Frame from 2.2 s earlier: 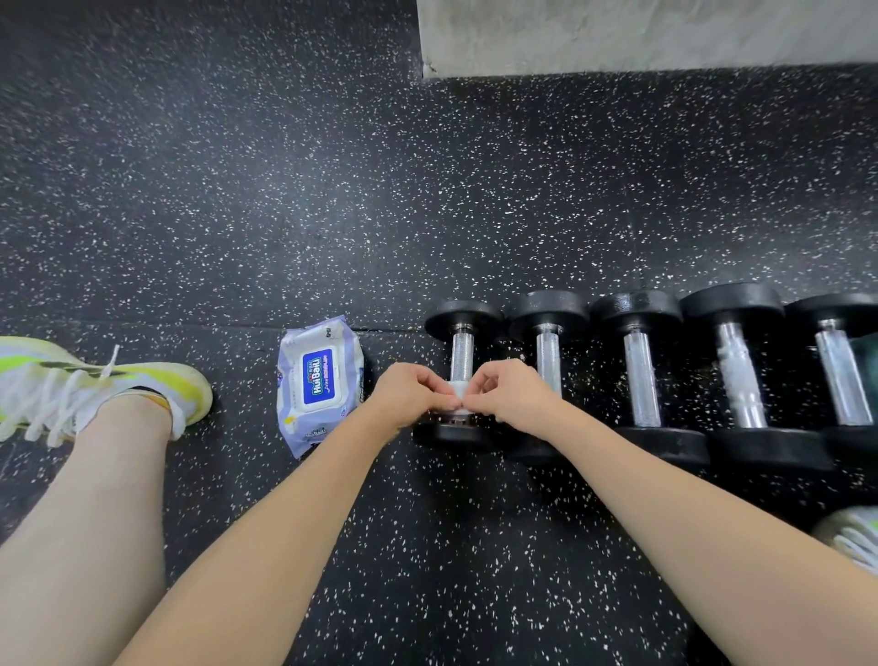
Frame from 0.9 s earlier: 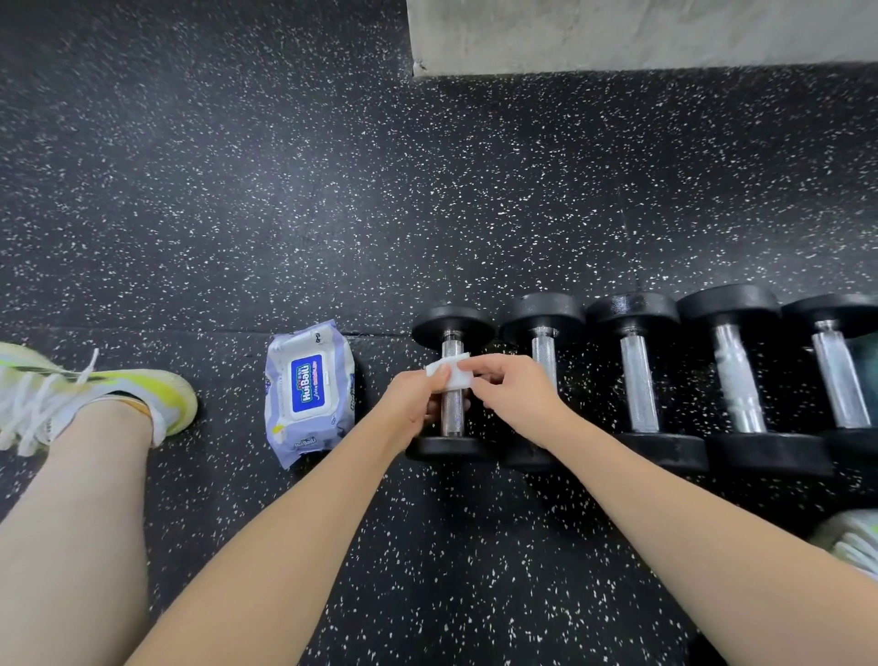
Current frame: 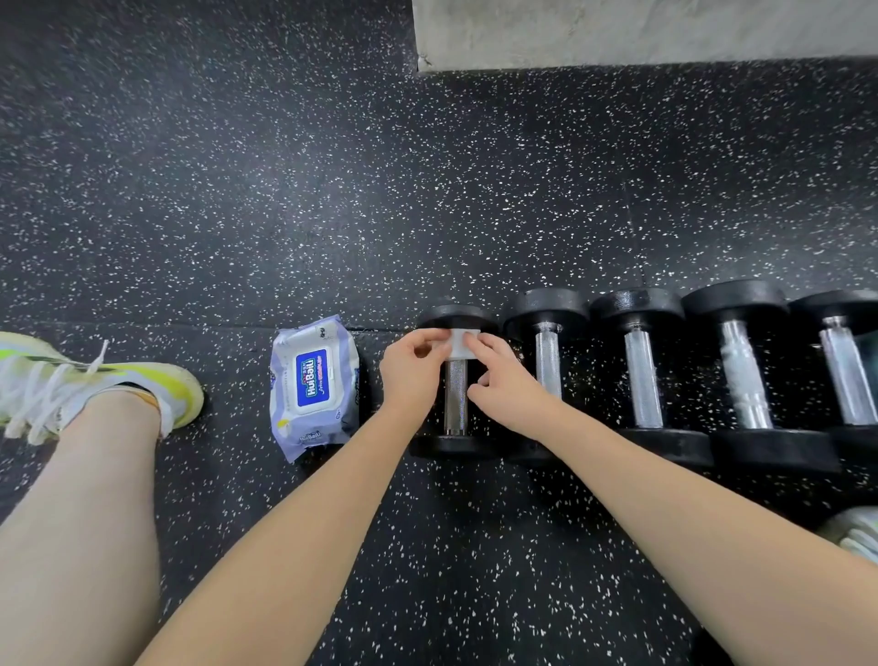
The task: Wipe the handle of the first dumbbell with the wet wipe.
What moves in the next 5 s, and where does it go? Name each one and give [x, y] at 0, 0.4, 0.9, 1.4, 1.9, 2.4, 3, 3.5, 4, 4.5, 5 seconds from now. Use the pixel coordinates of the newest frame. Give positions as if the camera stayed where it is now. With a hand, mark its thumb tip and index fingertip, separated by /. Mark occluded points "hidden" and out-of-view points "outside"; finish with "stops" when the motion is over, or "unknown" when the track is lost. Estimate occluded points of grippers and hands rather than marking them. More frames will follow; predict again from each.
white wet wipe: [462, 343] [465, 356] [462, 363] [465, 347] [461, 370] [464, 358] [457, 374] [460, 374] [457, 383] [459, 378] [461, 394]
left hand: [449, 343]/[452, 336] [454, 355]/[452, 349] [451, 364]/[449, 360] [452, 343]/[452, 342] [454, 371]/[451, 367] [454, 358]/[451, 355] [454, 378]/[450, 371] [455, 378]/[448, 374] [455, 388]/[448, 383] [457, 382]/[448, 378] [458, 400]/[450, 393]
right hand: [476, 389]/[469, 338] [479, 379]/[467, 345] [480, 374]/[466, 351] [480, 381]/[470, 340] [489, 374]/[467, 366] [485, 375]/[469, 352] [465, 380]/[467, 376] [473, 378]/[466, 383] [469, 386]/[467, 389] [468, 381]/[466, 383] [467, 395]/[470, 401]

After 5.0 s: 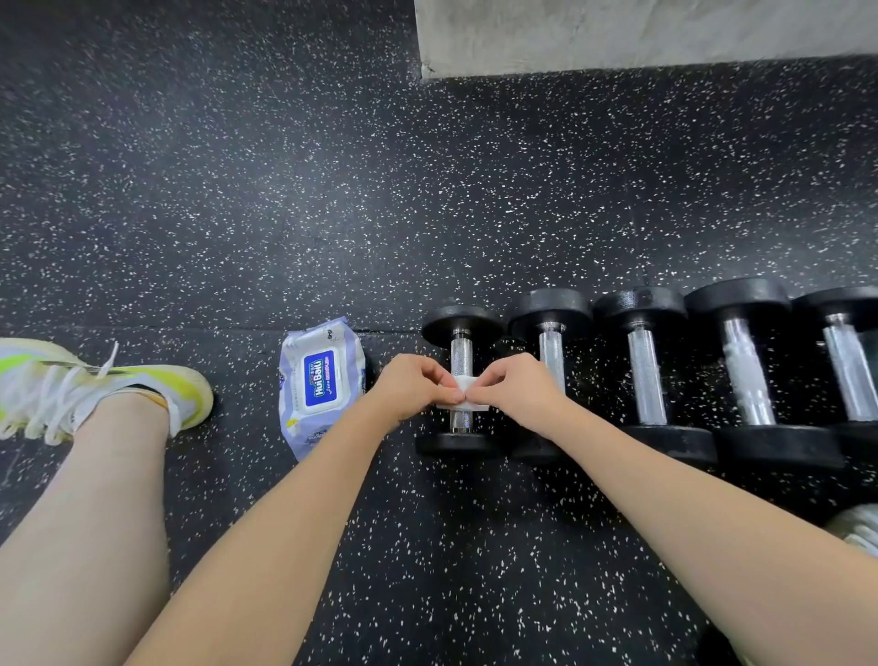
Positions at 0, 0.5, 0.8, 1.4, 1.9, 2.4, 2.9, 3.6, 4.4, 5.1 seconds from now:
white wet wipe: [465, 393] [465, 397] [465, 414] [464, 389] [469, 346] [469, 358] [463, 403] [463, 387] [458, 345] [453, 348]
left hand: [463, 399]/[454, 393] [462, 406]/[451, 398] [461, 431]/[449, 418] [463, 400]/[453, 392] [459, 342]/[457, 341] [460, 356]/[455, 354] [461, 412]/[451, 406] [460, 395]/[452, 388] [444, 338]/[438, 354] [441, 354]/[458, 359]
right hand: [471, 394]/[474, 400] [469, 400]/[476, 401] [468, 423]/[474, 421] [468, 390]/[472, 393] [481, 387]/[473, 341] [485, 381]/[472, 354] [472, 407]/[474, 408] [469, 386]/[471, 388] [465, 382]/[458, 340] [466, 382]/[457, 341]

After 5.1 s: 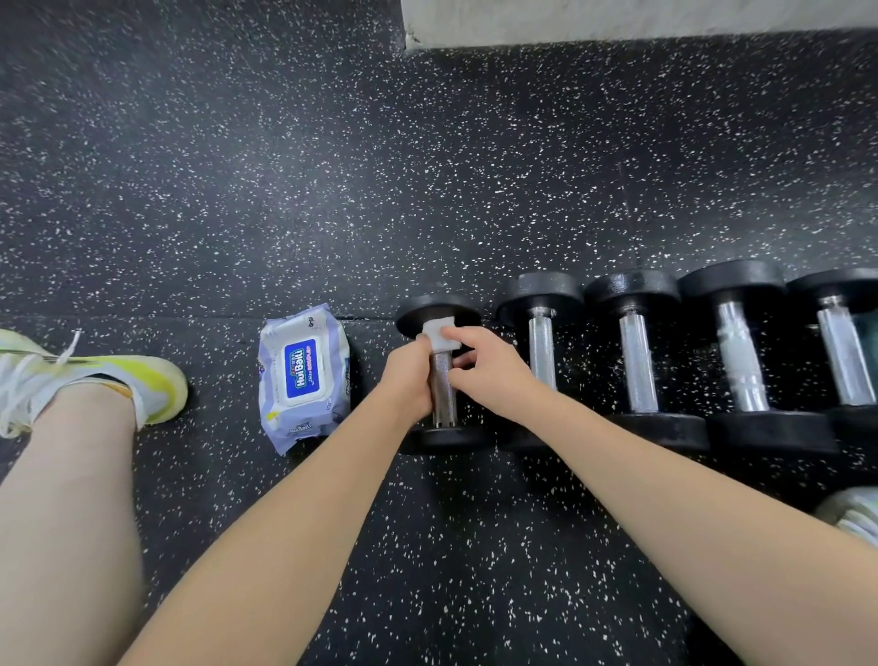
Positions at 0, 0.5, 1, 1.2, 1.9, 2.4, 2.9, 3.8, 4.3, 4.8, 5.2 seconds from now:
white wet wipe: [440, 335] [439, 335] [441, 342] [442, 354] [443, 338] [442, 341] [442, 337] [443, 344] [443, 364] [445, 356] [445, 379]
left hand: [428, 341]/[447, 346] [430, 336]/[434, 353] [439, 336]/[427, 353] [444, 352]/[427, 366] [440, 334]/[426, 349] [437, 335]/[427, 353] [438, 329]/[426, 347] [439, 339]/[428, 353] [448, 364]/[419, 371] [443, 351]/[425, 363] [451, 382]/[422, 389]
right hand: [454, 371]/[444, 328] [458, 374]/[449, 328] [467, 369]/[454, 336] [472, 361]/[455, 348] [466, 348]/[462, 334] [447, 337]/[460, 340] [447, 333]/[462, 339] [449, 338]/[462, 347] [447, 361]/[467, 371] [448, 349]/[473, 361] [446, 378]/[468, 388]

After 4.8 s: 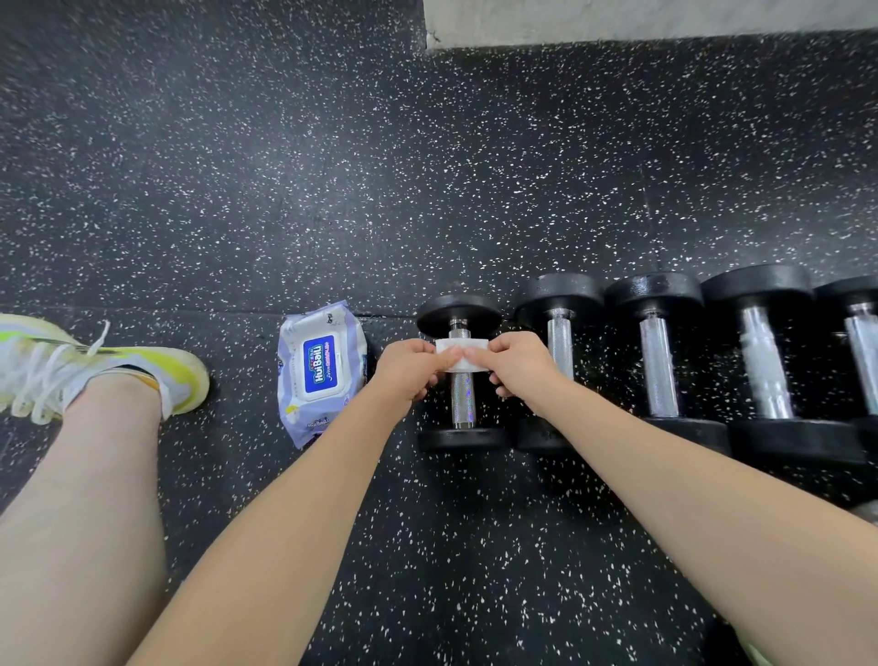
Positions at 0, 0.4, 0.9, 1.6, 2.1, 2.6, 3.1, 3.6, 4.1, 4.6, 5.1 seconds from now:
white wet wipe: [462, 356] [462, 378] [464, 370] [463, 407] [462, 390] [462, 342] [462, 352] [466, 407] [463, 389] [462, 336] [452, 335]
left hand: [460, 350]/[442, 361] [468, 381]/[439, 387] [464, 369]/[433, 375] [470, 419]/[442, 418] [464, 396]/[434, 395] [462, 336]/[442, 349] [460, 346]/[444, 367] [472, 418]/[432, 415] [467, 392]/[432, 396] [461, 324]/[444, 349] [446, 323]/[443, 349]
right hand: [465, 348]/[490, 360] [462, 377]/[485, 387] [464, 365]/[487, 378] [463, 417]/[492, 415] [461, 398]/[490, 396] [460, 342]/[480, 347] [461, 358]/[484, 361] [471, 419]/[499, 416] [465, 394]/[490, 395] [467, 330]/[477, 337] [453, 335]/[466, 337]

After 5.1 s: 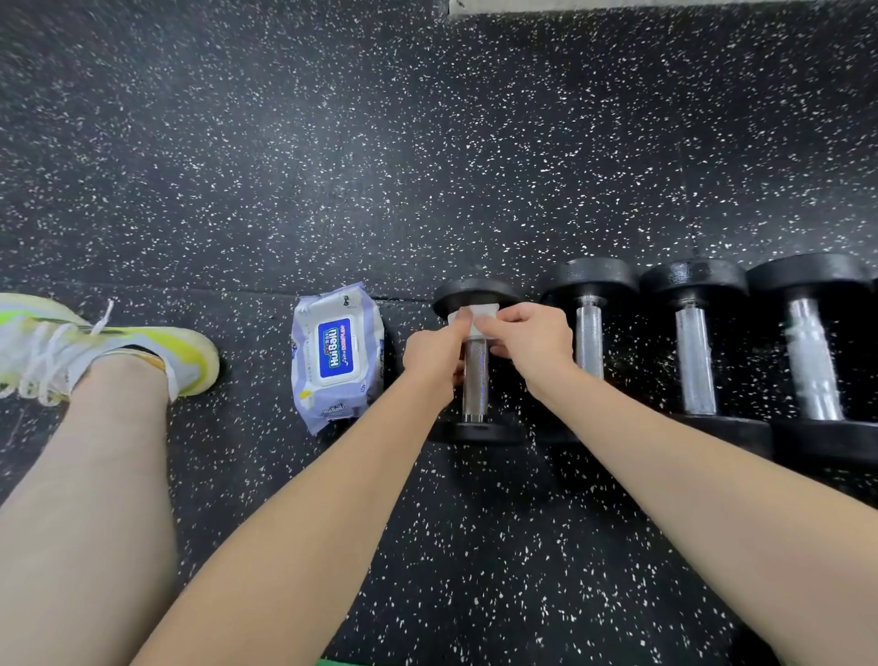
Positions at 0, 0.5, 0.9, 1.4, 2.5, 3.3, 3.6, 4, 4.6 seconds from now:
white wet wipe: [475, 321] [481, 320] [481, 321] [482, 336] [483, 378] [481, 322] [483, 339] [482, 369] [484, 400]
left hand: [468, 308]/[464, 336] [472, 314]/[480, 338] [481, 314]/[465, 330] [480, 335]/[464, 349] [483, 384]/[462, 391] [476, 310]/[458, 337] [479, 335]/[463, 353] [482, 372]/[456, 383] [482, 410]/[456, 404]
right hand: [476, 321]/[490, 325] [489, 320]/[494, 319] [485, 315]/[498, 321] [482, 335]/[497, 340] [483, 380]/[505, 382] [484, 316]/[499, 325] [484, 336]/[500, 345] [485, 367]/[504, 370] [487, 404]/[506, 404]

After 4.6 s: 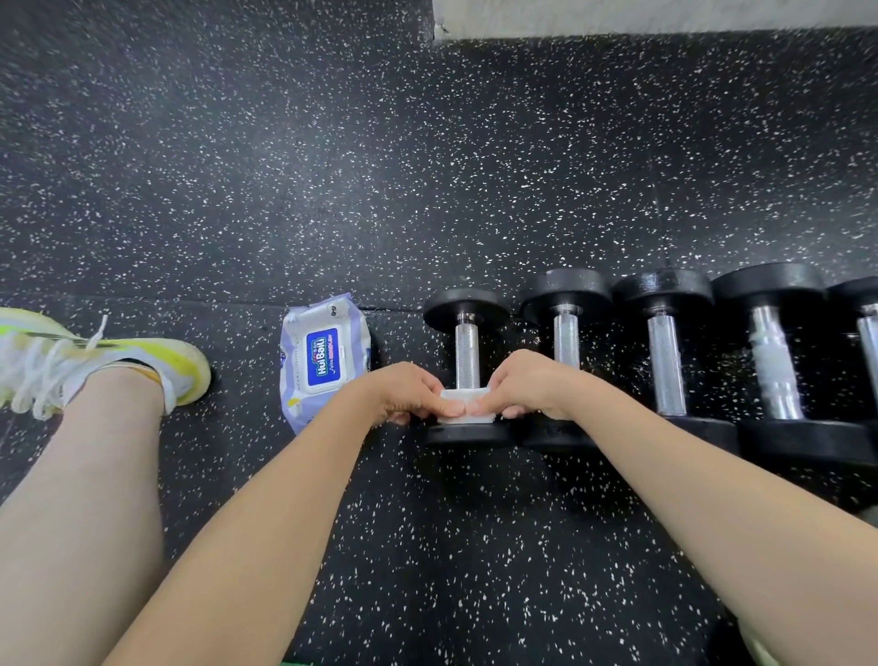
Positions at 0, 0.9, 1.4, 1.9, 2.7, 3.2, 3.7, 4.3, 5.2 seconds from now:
white wet wipe: [466, 405] [466, 329] [466, 362] [467, 407] [464, 347] [464, 340] [466, 383] [465, 386] [466, 353]
left hand: [464, 414]/[439, 410] [463, 317]/[444, 338] [467, 361]/[439, 370] [467, 421]/[443, 420] [459, 342]/[447, 352] [462, 334]/[449, 352] [465, 387]/[441, 391] [462, 389]/[444, 395] [461, 350]/[451, 362]
right hand: [468, 409]/[487, 408] [469, 320]/[482, 331] [469, 358]/[486, 362] [471, 416]/[491, 417] [464, 340]/[481, 348] [469, 334]/[479, 342] [469, 382]/[484, 384] [466, 385]/[486, 385] [466, 346]/[484, 361]

